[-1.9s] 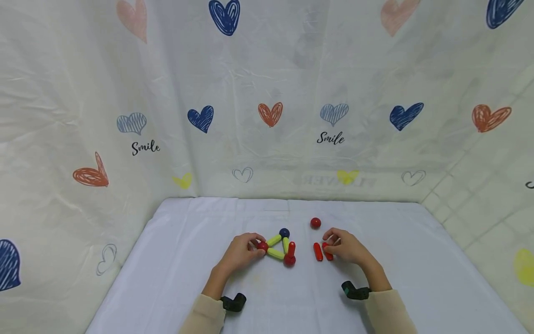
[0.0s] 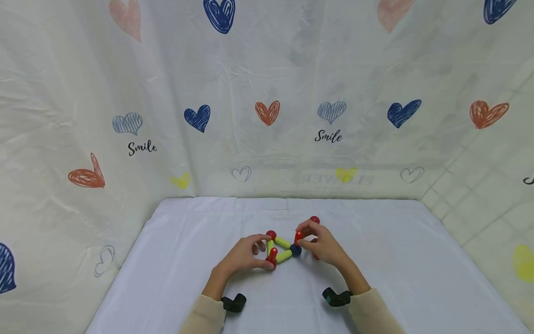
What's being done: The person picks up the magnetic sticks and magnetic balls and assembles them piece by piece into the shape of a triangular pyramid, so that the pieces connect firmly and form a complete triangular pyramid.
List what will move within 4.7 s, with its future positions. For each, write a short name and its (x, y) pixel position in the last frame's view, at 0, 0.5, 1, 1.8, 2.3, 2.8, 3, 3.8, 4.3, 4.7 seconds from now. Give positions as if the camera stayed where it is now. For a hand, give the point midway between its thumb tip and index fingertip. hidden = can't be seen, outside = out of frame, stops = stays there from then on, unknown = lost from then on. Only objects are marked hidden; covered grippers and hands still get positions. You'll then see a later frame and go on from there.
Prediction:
yellow-green stick triangle with corner balls: (279, 250) (279, 246) (279, 244) (278, 250) (278, 252) (279, 259) (278, 261) (277, 258) stops
red magnetic stick: (273, 254) (269, 248) (266, 244) (262, 243) (261, 244) (263, 243) (264, 242) (266, 238) (269, 232) (270, 233)
red magnetic stick: (298, 238) (296, 240) (294, 241) (288, 256) (287, 259) (279, 268) (275, 269) (272, 265) (268, 258) (268, 258)
red magnetic stick: hidden hidden hidden (317, 250) (313, 247) (304, 239) (298, 240) (292, 247) stops
left hand: (280, 252) (277, 252) (274, 250) (270, 251) (272, 252) (273, 250) (273, 249) (271, 246) (270, 248) (274, 261)
right hand: (304, 238) (300, 242) (299, 245) (323, 248) (320, 251) (309, 241) (303, 242) (298, 250) stops

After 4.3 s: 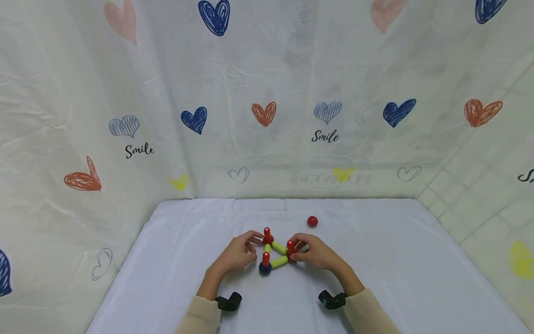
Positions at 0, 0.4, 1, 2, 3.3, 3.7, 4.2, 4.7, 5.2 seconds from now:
red magnetic stick: (267, 233) (267, 233) (269, 231) (274, 227) (287, 237) (287, 240) (287, 243) (286, 244) (282, 234)
red magnetic stick: (266, 259) (266, 258) (267, 253) (268, 244) (269, 251) (270, 250) (269, 250) (269, 251) (268, 245)
red magnetic stick: (290, 247) (291, 247) (289, 247) (286, 244) (287, 261) (286, 262) (285, 262) (285, 262) (285, 252)
left hand: (268, 248) (272, 262) (273, 257) (274, 249) (274, 258) stops
right hand: (296, 253) (297, 252) (295, 251) (292, 250) (293, 241) (294, 244) (293, 247) (299, 243) (314, 233)

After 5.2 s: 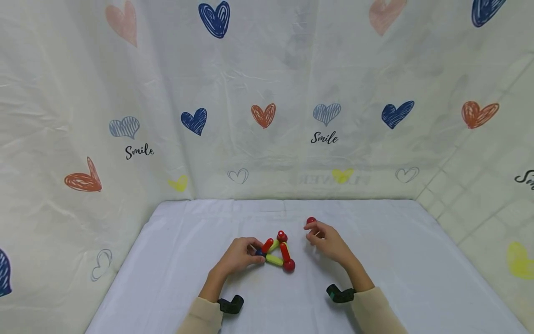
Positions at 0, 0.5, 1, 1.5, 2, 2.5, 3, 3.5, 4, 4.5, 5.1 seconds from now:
red magnetic ball: (311, 221) (311, 221) (311, 222) (310, 224) (305, 222) (289, 227) (280, 234) stops
right hand: (313, 233) (324, 226) (319, 220) (315, 225) (310, 223) (294, 229) (285, 236) stops

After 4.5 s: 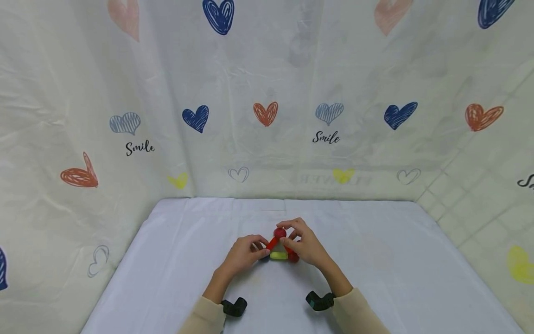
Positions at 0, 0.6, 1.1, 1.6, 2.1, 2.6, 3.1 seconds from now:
yellow-green stick triangle with corner balls: (279, 251) (279, 251) (279, 251) (279, 250) (275, 245) (273, 243) (271, 241)
red magnetic stick: (272, 244) (272, 245) (272, 244) (272, 243) (267, 238) (266, 236) (264, 234)
red magnetic stick: (289, 250) (289, 250) (289, 250) (287, 243) (283, 239) (281, 236) (279, 235)
red magnetic ball: (279, 233) (279, 233) (280, 233) (280, 233) (274, 227) (272, 225) (270, 223)
left hand: (277, 250) (277, 253) (276, 254) (274, 254) (270, 250) (268, 248) (266, 246)
right hand: (286, 234) (285, 234) (285, 235) (292, 241) (295, 248) stops

